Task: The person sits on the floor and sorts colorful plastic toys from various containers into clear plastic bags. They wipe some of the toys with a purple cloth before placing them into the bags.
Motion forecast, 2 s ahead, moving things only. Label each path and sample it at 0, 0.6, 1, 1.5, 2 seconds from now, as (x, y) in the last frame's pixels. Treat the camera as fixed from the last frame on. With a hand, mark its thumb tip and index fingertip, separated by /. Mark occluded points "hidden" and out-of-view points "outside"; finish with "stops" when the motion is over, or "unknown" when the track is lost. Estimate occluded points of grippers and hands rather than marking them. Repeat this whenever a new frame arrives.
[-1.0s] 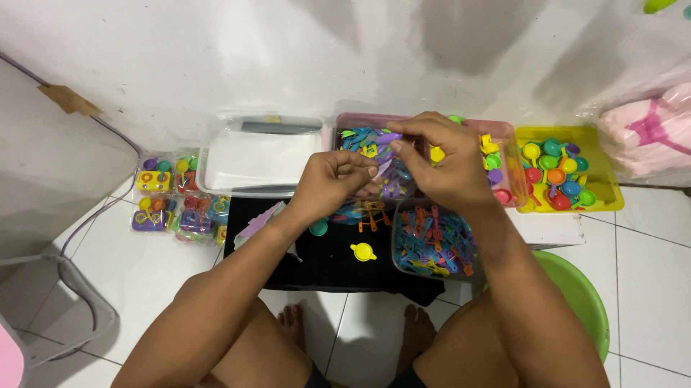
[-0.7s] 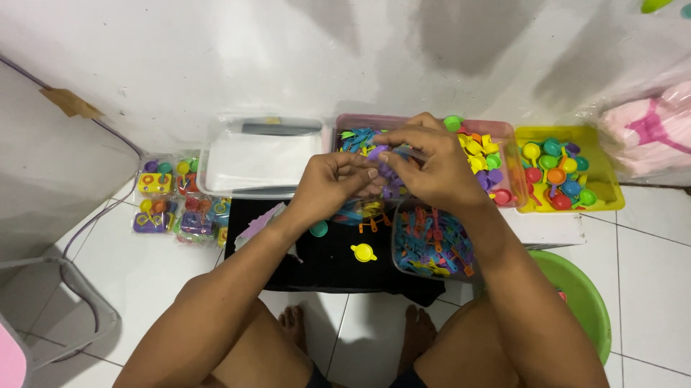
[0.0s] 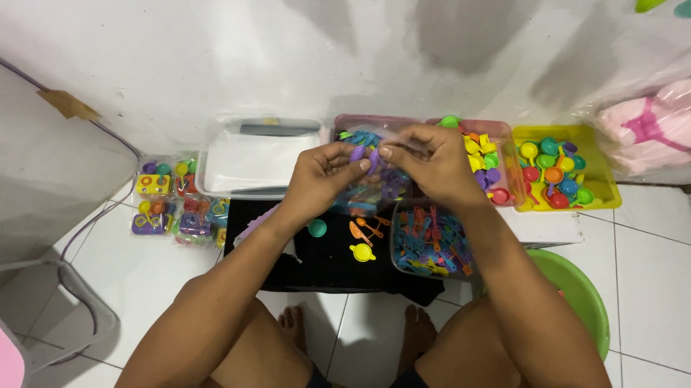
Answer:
clear plastic bag with blue and purple toys: (373, 177) (371, 164) (373, 159) (381, 150) (377, 148)
left hand: (369, 166)/(368, 151) (363, 152)/(370, 162) (377, 192)/(373, 153) (376, 186)/(379, 165) (372, 179)/(374, 163)
right hand: (382, 152)/(387, 135) (376, 170)/(384, 116) (383, 145)/(391, 133) (383, 142)/(389, 132) (384, 145)/(392, 137)

